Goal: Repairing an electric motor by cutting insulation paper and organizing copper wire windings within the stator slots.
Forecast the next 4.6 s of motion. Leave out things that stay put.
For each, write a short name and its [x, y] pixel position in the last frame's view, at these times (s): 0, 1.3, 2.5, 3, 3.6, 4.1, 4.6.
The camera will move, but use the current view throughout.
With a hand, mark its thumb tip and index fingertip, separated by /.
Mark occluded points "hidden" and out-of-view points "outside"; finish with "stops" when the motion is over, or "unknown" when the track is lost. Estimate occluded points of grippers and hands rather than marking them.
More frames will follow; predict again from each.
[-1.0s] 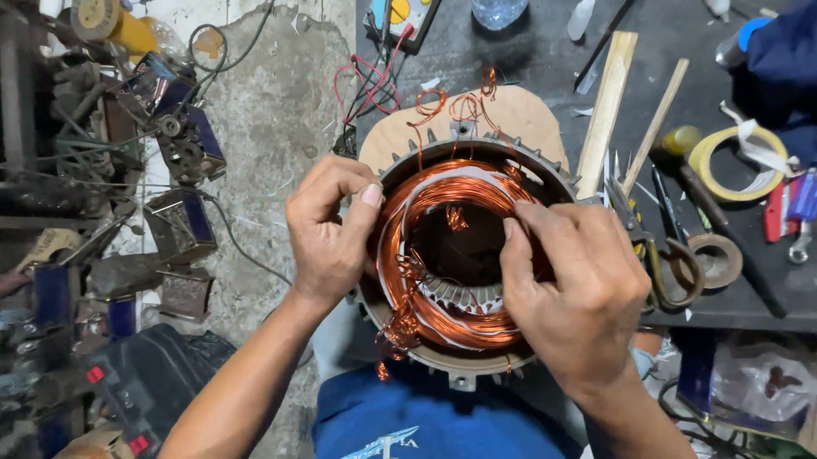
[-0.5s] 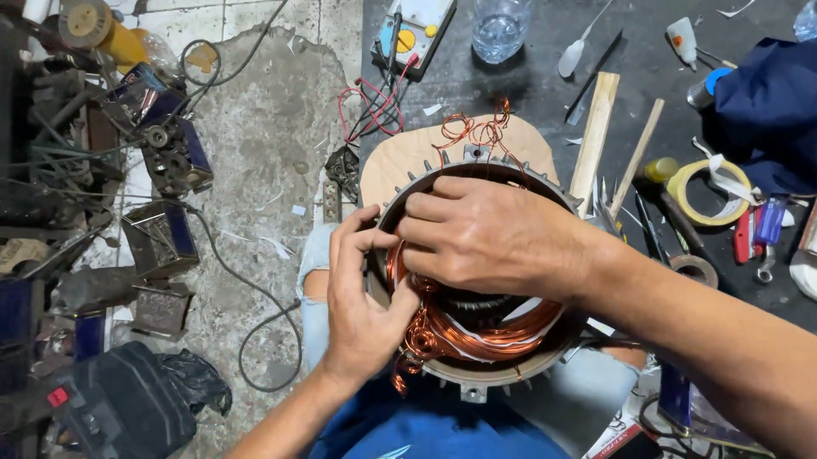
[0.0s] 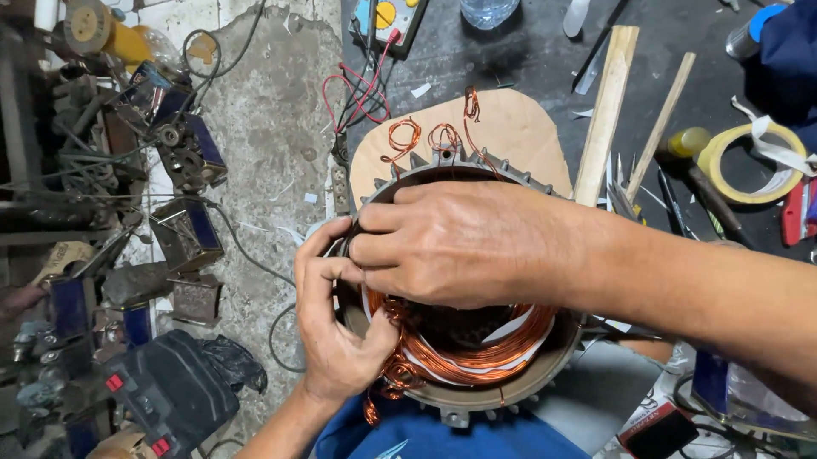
motor stator with copper windings: [457, 286] [468, 282] [470, 280] [475, 271] [468, 274] [449, 287] [455, 293]
white insulation paper strip: hidden [455, 202] [455, 195] [455, 194] [450, 196] [438, 202] [443, 205]
left hand: [381, 303]/[360, 282] [388, 237]/[369, 260] [398, 245]/[387, 250] [391, 235]/[384, 259] [401, 243]/[394, 264] [395, 240]/[387, 252] [393, 243]/[389, 252]
right hand: [381, 279]/[379, 275] [515, 245]/[517, 276] [512, 229]/[515, 233] [508, 219]/[517, 242] [509, 218]/[517, 251] [487, 222]/[497, 236] [492, 226]/[509, 252]

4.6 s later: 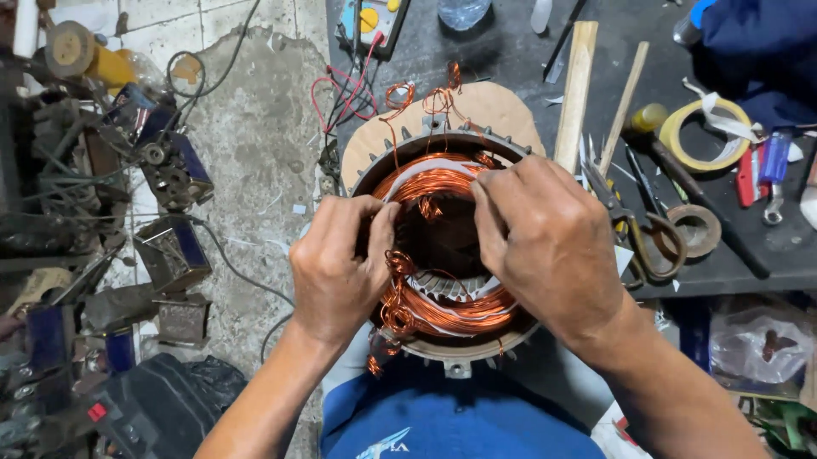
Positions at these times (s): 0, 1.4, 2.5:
motor stator with copper windings: [447, 245] [456, 250] [423, 253]
white insulation paper strip: [431, 163] [448, 169] [415, 170]
left hand: [387, 203]/[384, 212] [383, 213]/[381, 224] [370, 219]/[368, 227]
right hand: [477, 179]/[493, 201] [434, 283]/[426, 291] [407, 290]/[395, 291]

